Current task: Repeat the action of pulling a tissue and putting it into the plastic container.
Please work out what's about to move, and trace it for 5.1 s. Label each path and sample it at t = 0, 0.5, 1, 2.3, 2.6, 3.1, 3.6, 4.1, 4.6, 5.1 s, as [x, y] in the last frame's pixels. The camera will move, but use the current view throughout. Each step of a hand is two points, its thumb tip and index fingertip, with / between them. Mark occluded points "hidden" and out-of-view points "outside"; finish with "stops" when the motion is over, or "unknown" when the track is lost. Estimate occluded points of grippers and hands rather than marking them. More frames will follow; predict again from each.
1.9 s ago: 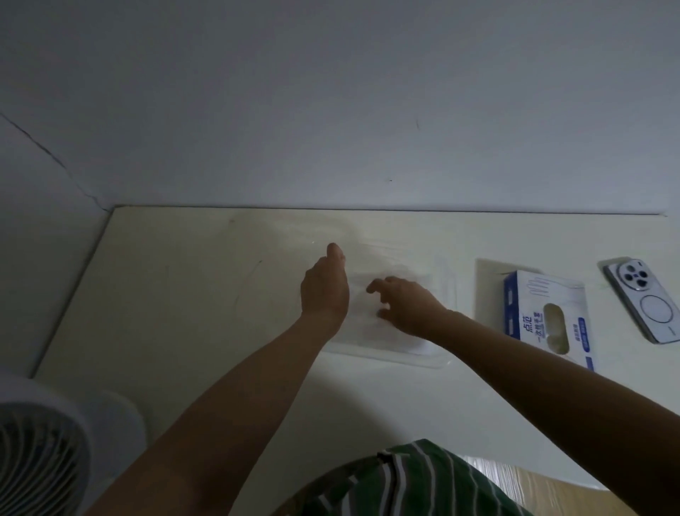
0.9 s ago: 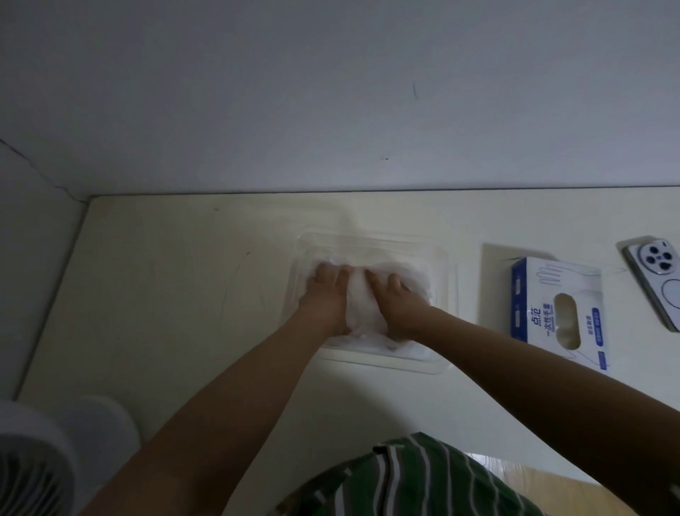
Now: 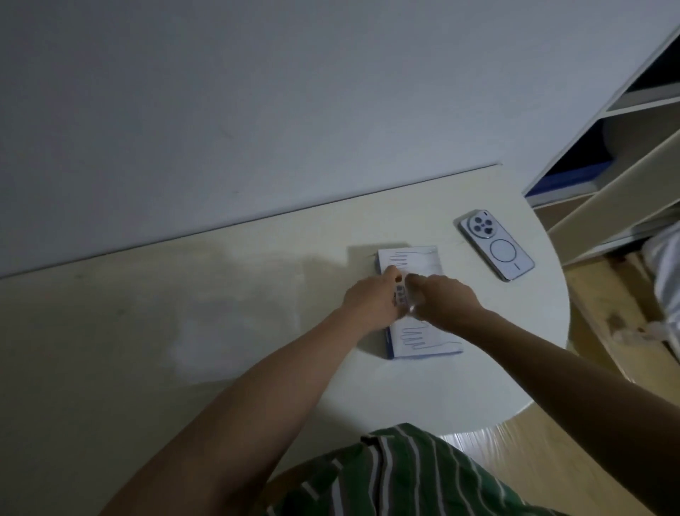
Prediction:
clear disposable plastic glove: [410, 301] [428, 301] [447, 293] [181, 331] [182, 318] [191, 335] [213, 334] [217, 332] [220, 345] [220, 345]
left hand: [407, 308]/[396, 278] [408, 318]/[399, 280] [419, 290]/[386, 231] [208, 289]/[214, 296] [178, 287]/[179, 301] [187, 322]/[182, 316] [224, 361]/[211, 313] [224, 360]/[207, 300] [259, 263]/[256, 263] [401, 300]/[401, 281]
right hand: [411, 307]/[413, 290] [415, 287]/[420, 289] [423, 239]/[424, 260] [232, 296]/[243, 298] [265, 272]/[273, 262] [242, 325]/[226, 298] [265, 348]/[240, 301] [270, 353]/[243, 297] [276, 270]/[268, 271] [411, 308]/[415, 289]

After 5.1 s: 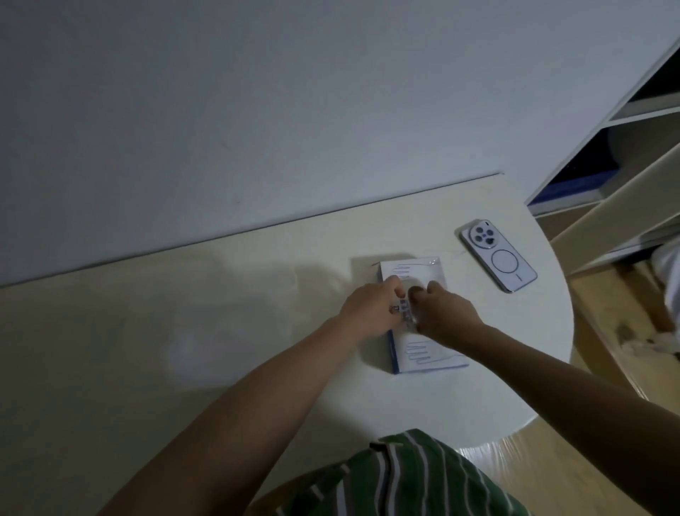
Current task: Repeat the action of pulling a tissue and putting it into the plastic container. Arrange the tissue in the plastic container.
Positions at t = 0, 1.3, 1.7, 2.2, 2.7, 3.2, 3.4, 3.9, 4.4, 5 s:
clear disposable plastic glove: hidden [356, 305] [241, 320] [173, 344] [176, 350] [195, 343] [207, 340] [214, 340] [220, 348] [220, 348]
left hand: [400, 312]/[400, 292] [334, 268]/[333, 255] [250, 279]/[253, 276] [146, 299]/[154, 316] [174, 329]/[164, 315] [200, 342]/[201, 315] [231, 367]/[207, 318] [236, 371]/[208, 305] [281, 260]/[286, 262] [410, 317]/[404, 301]
right hand: [410, 320]/[415, 300] [354, 256]/[364, 281] [285, 282]/[295, 293] [258, 272]/[266, 270] [230, 330]/[220, 330] [241, 338]/[228, 328] [257, 352]/[236, 309] [249, 360]/[234, 302] [317, 270]/[310, 273] [418, 318]/[422, 303]

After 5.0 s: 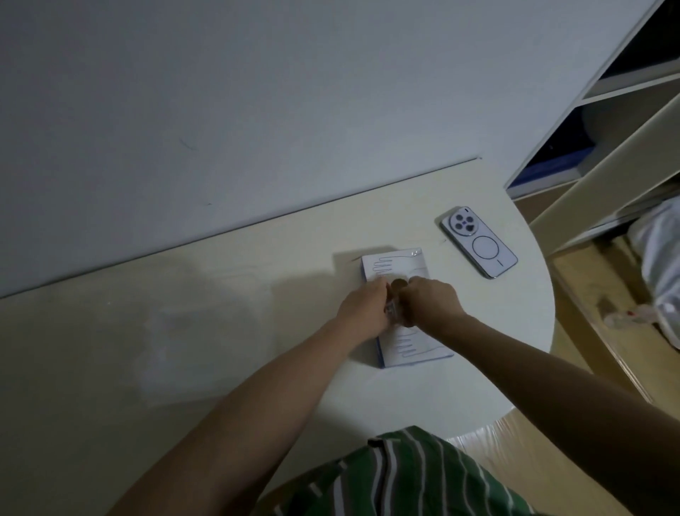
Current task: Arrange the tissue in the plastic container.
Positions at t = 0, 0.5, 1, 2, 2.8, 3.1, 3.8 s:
clear disposable plastic glove: [395, 309] [419, 283] [350, 286] [200, 323] [206, 347] [216, 344] [218, 341]
left hand: [393, 311]/[386, 294] [410, 302]/[382, 275] [325, 271]/[326, 275] [144, 309]/[151, 323] [177, 339]/[187, 324] [205, 374]/[179, 318] [215, 364]/[178, 324]
right hand: [402, 311]/[405, 295] [408, 239]/[408, 259] [323, 234]/[324, 252] [222, 299]/[225, 285] [213, 361]/[192, 321] [237, 353]/[218, 304] [239, 360]/[216, 312]

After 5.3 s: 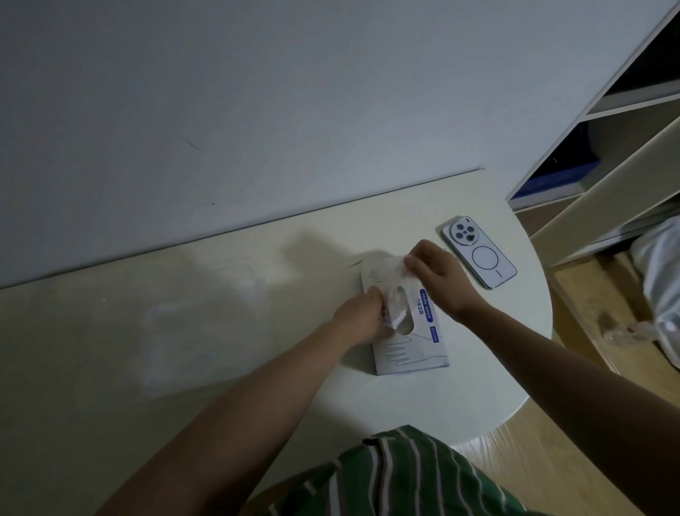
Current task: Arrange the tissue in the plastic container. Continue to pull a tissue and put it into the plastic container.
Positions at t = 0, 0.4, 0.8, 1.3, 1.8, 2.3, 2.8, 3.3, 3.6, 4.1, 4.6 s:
clear disposable plastic glove: [393, 287] [364, 298] [255, 335] [168, 352] [151, 354] [181, 344] [189, 345] [180, 355] stops
clear disposable plastic glove: hidden hidden hidden hidden hidden hidden hidden hidden hidden [404, 322] [412, 306]
left hand: [395, 327]/[378, 303] [358, 266]/[358, 278] [240, 271]/[242, 279] [158, 304]/[159, 312] [162, 310]/[155, 312] [203, 371]/[182, 322] [208, 370]/[182, 311] [229, 276]/[233, 280] [350, 297]/[351, 293] [394, 326]/[376, 295] [385, 324]/[377, 304]
right hand: [407, 260]/[408, 269] [370, 241]/[371, 261] [266, 262]/[277, 288] [219, 295]/[228, 302] [194, 326]/[179, 327] [228, 359]/[210, 308] [241, 348]/[222, 301] [265, 272]/[261, 274] [390, 305]/[387, 302] [396, 304]/[399, 307] [398, 252]/[408, 263]

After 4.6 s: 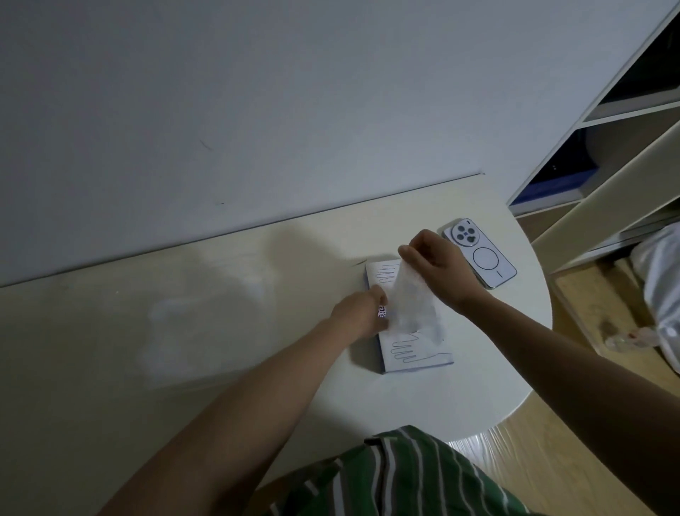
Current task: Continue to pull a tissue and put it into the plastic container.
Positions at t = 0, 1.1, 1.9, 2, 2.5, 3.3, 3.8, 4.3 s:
clear disposable plastic glove: [414, 301] [389, 287] [338, 286] [327, 287] [232, 324] [199, 331] [215, 334] [222, 336]
left hand: [387, 320]/[380, 302] [364, 277]/[362, 300] [319, 258]/[325, 271] [310, 260]/[318, 269] [198, 285]/[195, 293] [135, 302]/[136, 306] [199, 350]/[194, 316] [213, 365]/[195, 305]
right hand: [401, 249]/[410, 260] [400, 305]/[403, 298] [388, 256]/[389, 243] [345, 264]/[356, 223] [255, 287]/[256, 294] [204, 316]/[190, 304] [227, 345]/[209, 305] [243, 337]/[227, 294]

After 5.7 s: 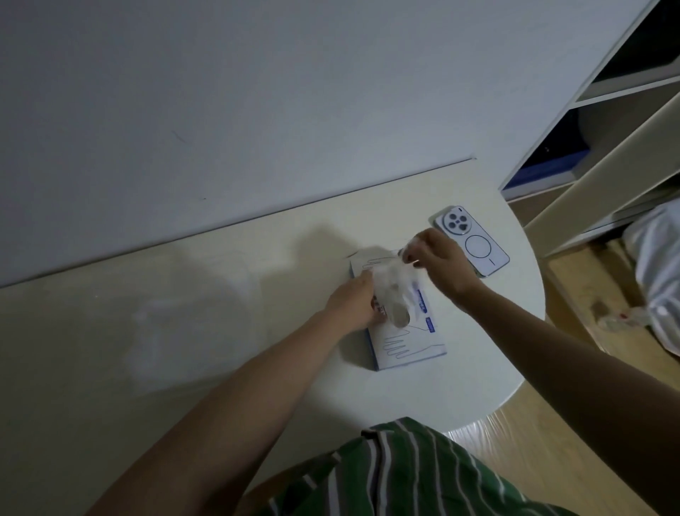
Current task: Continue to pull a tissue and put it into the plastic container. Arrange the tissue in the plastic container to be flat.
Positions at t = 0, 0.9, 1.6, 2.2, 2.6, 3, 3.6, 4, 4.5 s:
clear disposable plastic glove: [394, 285] [342, 274] [207, 317] [180, 321] [155, 345] [181, 335] [194, 337] [182, 350] [182, 350]
left hand: [385, 314]/[373, 284] [314, 256]/[305, 264] [178, 299]/[166, 288] [138, 303]/[148, 309] [134, 299]/[141, 303] [180, 338]/[183, 322] [199, 366]/[183, 309] [172, 298]/[176, 292] [361, 301]/[366, 292]
right hand: [411, 247]/[408, 253] [382, 215]/[370, 229] [241, 278]/[246, 250] [231, 287]/[228, 253] [181, 322]/[160, 321] [210, 350]/[198, 317] [236, 345]/[208, 298] [196, 310]/[188, 297] [399, 310]/[395, 290]

